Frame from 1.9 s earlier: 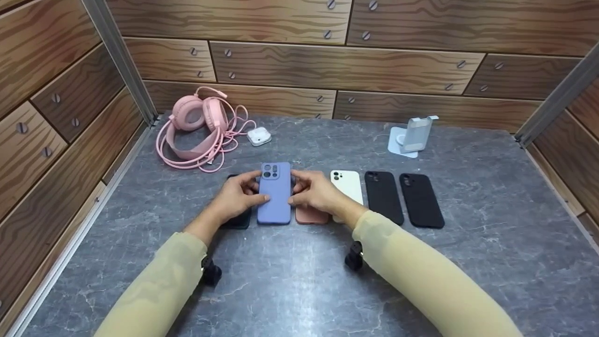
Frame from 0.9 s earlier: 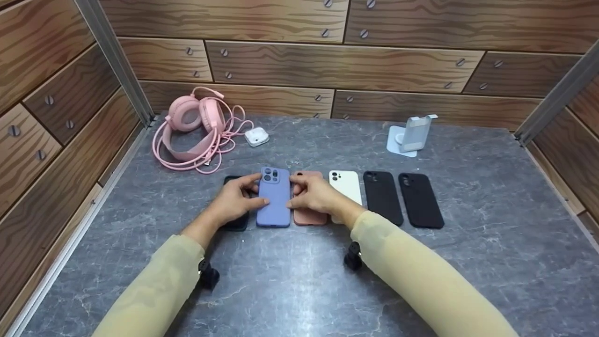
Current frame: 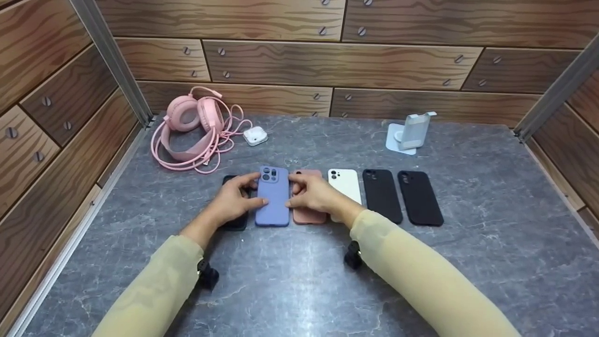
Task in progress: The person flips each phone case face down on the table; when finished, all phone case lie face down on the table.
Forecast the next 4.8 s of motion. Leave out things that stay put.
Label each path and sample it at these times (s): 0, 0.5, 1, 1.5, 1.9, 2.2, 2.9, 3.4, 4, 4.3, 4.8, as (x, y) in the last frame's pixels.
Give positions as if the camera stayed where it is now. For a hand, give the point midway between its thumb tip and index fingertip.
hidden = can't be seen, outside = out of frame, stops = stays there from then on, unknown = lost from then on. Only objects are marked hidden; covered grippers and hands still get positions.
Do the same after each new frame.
dark green phone case: (234, 213) (234, 213) (234, 213) (234, 213) (234, 213) (234, 213) (231, 205) (232, 204) (232, 202) stops
left hand: (273, 191) (274, 192) (271, 190) (250, 183) (236, 186) (235, 187) (235, 193) (234, 194) (234, 191) (238, 186) (245, 182)
right hand: (296, 194) (296, 193) (296, 194) (292, 187) (269, 188) (259, 190) (255, 198) stops

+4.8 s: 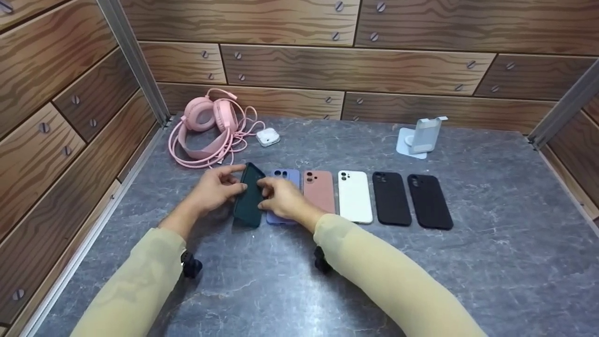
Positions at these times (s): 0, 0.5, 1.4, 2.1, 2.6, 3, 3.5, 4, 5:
dark green phone case: (249, 195) (250, 194) (260, 196) (261, 196) (262, 195) (259, 190) (254, 188) (251, 189) (249, 192)
left hand: (257, 181) (259, 179) (270, 185) (273, 188) (276, 189) (269, 184) (264, 184) (260, 184) (257, 186)
right hand: (268, 197) (271, 186) (275, 177) (275, 178) (279, 178) (279, 172) (279, 174) (276, 180) (275, 188)

